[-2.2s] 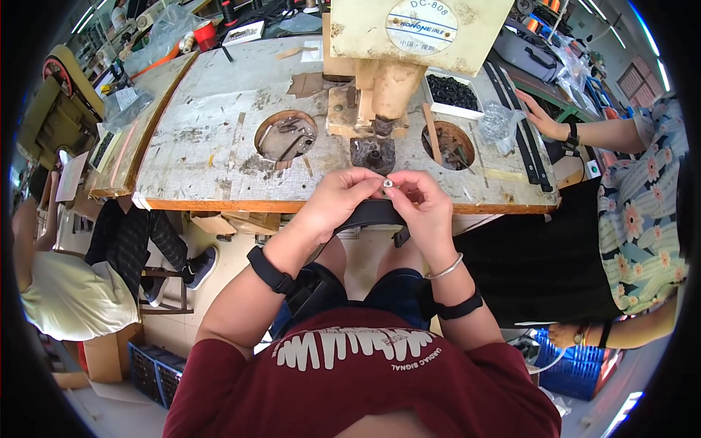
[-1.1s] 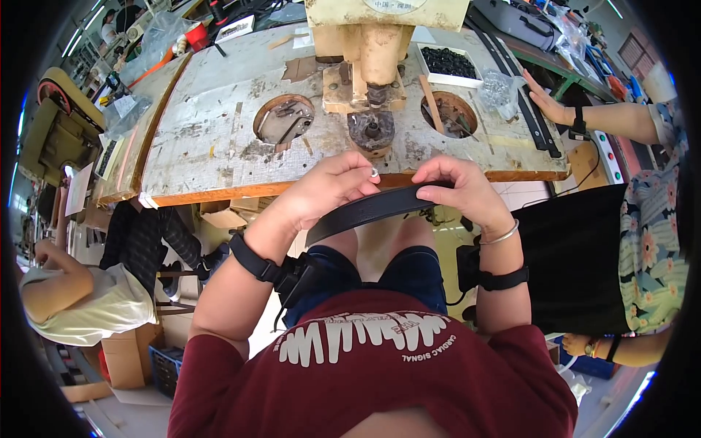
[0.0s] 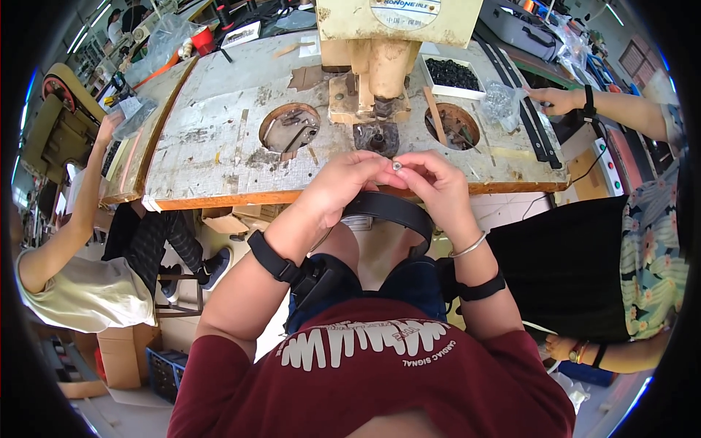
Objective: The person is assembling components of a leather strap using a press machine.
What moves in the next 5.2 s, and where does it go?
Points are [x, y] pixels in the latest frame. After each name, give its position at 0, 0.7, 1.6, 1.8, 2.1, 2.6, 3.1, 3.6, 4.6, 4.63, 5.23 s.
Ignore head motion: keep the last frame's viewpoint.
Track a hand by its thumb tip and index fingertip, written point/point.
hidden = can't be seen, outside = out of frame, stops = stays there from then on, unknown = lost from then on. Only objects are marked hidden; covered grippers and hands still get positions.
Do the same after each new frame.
black leather strap: [383, 206] [380, 190] [375, 167] [374, 163] [373, 164] [388, 184] [373, 159] [375, 157] [380, 140] stops
small silver snap cap: [396, 166] [395, 155] [383, 135] [381, 129] [381, 132] [398, 146] [378, 130] hidden hidden hidden hidden
left hand: [387, 160]/[398, 169] [386, 152]/[392, 159] [375, 133]/[382, 140] [374, 129]/[378, 135] [373, 131]/[379, 137] [390, 143]/[394, 149] [369, 127]/[375, 131] [368, 129]/[379, 129] [352, 159]/[370, 143] [352, 156]/[369, 141] [349, 153]/[371, 141]
right hand: [402, 174]/[400, 160] [401, 162]/[402, 151] [385, 141]/[383, 134] [385, 137]/[383, 131] [385, 138]/[382, 133] [401, 151]/[397, 141] [383, 134]/[381, 130] [398, 132]/[397, 127] [395, 140]/[401, 144] [394, 135]/[399, 140] [388, 139]/[395, 144]

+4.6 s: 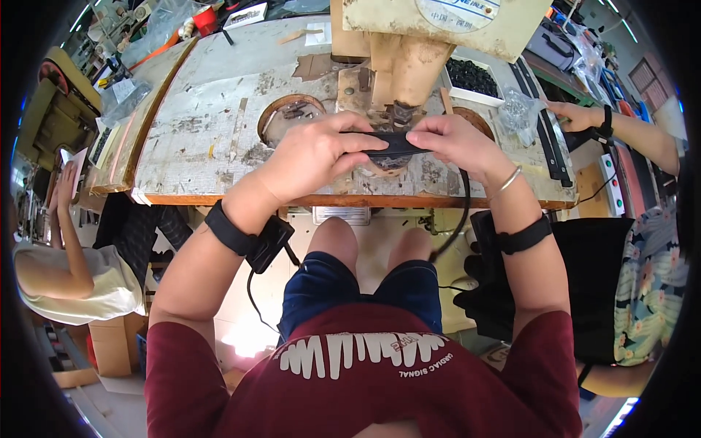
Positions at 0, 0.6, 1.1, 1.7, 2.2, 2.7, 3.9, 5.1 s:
black leather strap: [395, 143] [393, 144] [395, 138] [394, 144] [391, 144] [389, 143] [418, 262] [420, 246]
left hand: [362, 162]/[382, 147] [359, 157]/[384, 146] [364, 147]/[387, 135] [363, 156]/[386, 145] [347, 159]/[382, 146] [352, 159]/[384, 146] [403, 277]/[402, 275] [410, 263]/[412, 249]
right hand: [408, 141]/[413, 147] [400, 144]/[407, 149] [402, 133]/[415, 146] [394, 141]/[404, 151] [400, 147]/[407, 148] [398, 146]/[402, 149] [484, 140]/[487, 144] [435, 274]/[437, 268]

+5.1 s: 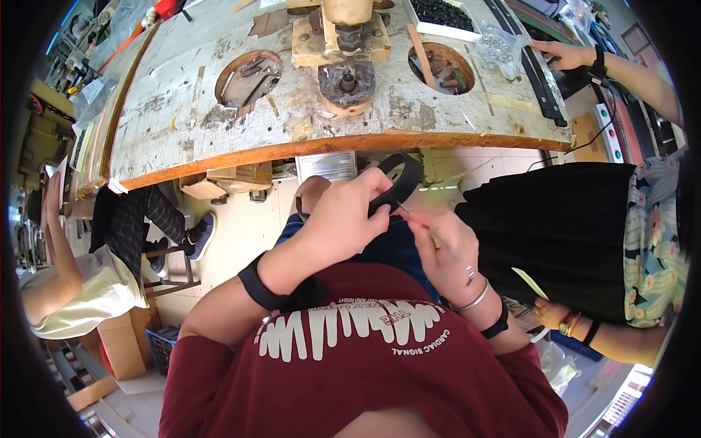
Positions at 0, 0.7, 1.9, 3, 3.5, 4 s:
black leather strap: [396, 193] [404, 183] [380, 199] [344, 86] [352, 88] [360, 91]
thin metal awl: [407, 210] [430, 209] hidden hidden hidden hidden
left hand: [387, 212]/[387, 197] [381, 210]/[377, 205] [367, 212]/[371, 206] [327, 99]/[338, 75] [326, 105]/[341, 82] [310, 107]/[344, 82]
right hand: [416, 223]/[416, 215] [403, 222]/[401, 206] [465, 77]/[451, 60] [358, 74]/[367, 80] [358, 79]/[370, 82] [360, 84]/[374, 87]

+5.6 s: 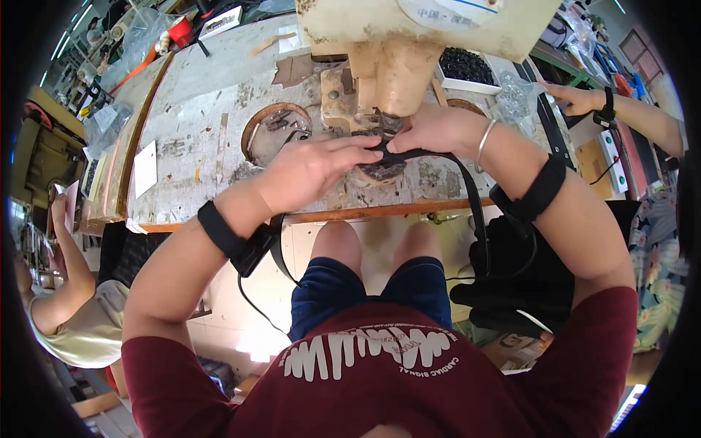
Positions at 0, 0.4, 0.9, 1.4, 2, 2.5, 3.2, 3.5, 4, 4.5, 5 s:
black leather strap: [390, 155] [387, 154] [384, 148] [384, 150] [384, 153] [390, 281] [380, 305] [383, 272] [359, 267] [390, 288] [391, 285]
small silver snap cap: hidden hidden hidden hidden [384, 150] [293, 280] hidden hidden hidden hidden hidden
left hand: [341, 169]/[373, 154] [344, 170]/[371, 150] [325, 164]/[361, 156] [320, 164]/[361, 158] [323, 168]/[358, 154] [295, 291]/[280, 295] [339, 324]/[332, 320] [307, 293]/[305, 285] [305, 270]/[311, 264] [353, 288]/[353, 288] [350, 292]/[355, 287]
right hand: [388, 149]/[398, 151] [385, 146]/[398, 150] [406, 152]/[423, 156] [406, 152]/[424, 155] [413, 146]/[428, 154] [465, 292]/[468, 283] [438, 306]/[429, 280] [473, 273]/[470, 270] [392, 277]/[387, 271] [436, 242]/[431, 229] [518, 113]/[517, 110]

